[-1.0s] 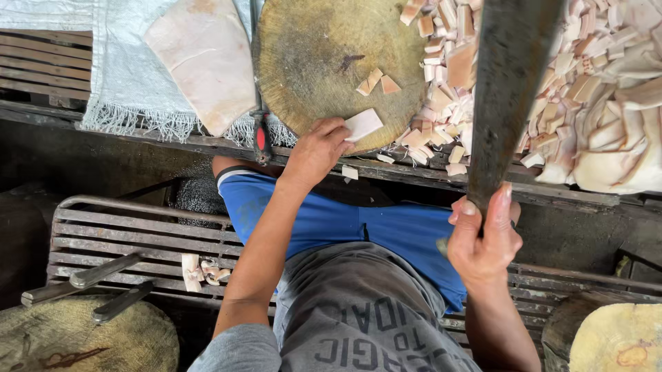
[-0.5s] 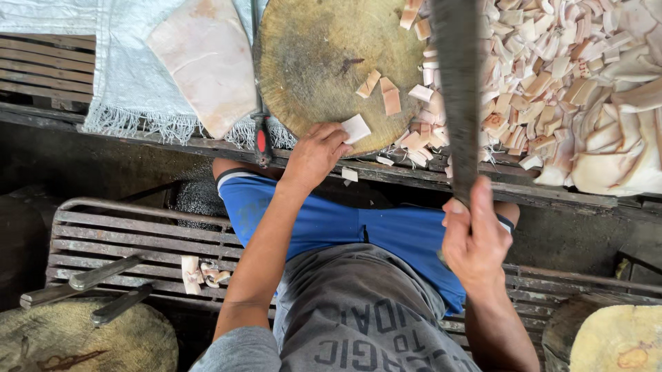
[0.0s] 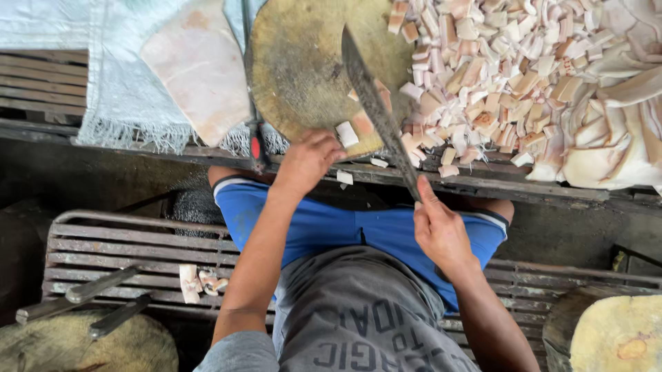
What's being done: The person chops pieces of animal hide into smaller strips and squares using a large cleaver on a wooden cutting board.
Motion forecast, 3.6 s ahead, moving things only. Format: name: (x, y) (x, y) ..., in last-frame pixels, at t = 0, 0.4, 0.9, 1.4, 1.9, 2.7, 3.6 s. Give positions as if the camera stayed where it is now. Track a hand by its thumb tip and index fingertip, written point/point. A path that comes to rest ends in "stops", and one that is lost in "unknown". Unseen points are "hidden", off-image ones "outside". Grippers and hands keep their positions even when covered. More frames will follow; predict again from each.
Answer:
large steel cleaver: (383, 122) (368, 129) (484, 104) (442, 115) (511, 116) (376, 111) (389, 142)
large pale hide sheet: (200, 70) (200, 70) (199, 61) (204, 59) (297, 47) (346, 90) (340, 99)
short pale hide strip: (346, 134) (357, 116) hidden hidden hidden hidden hidden
left hand: (344, 154)/(337, 148) (247, 105)/(223, 98) (219, 97)/(182, 105) (187, 64)/(187, 67) outside (327, 129)/(311, 114) (314, 125)/(310, 120)
right hand: (418, 207)/(423, 174) (428, 195)/(421, 170) (479, 163)/(494, 130) (447, 184)/(459, 153) (486, 190)/(513, 158) (417, 195)/(416, 166) (436, 212)/(434, 180)

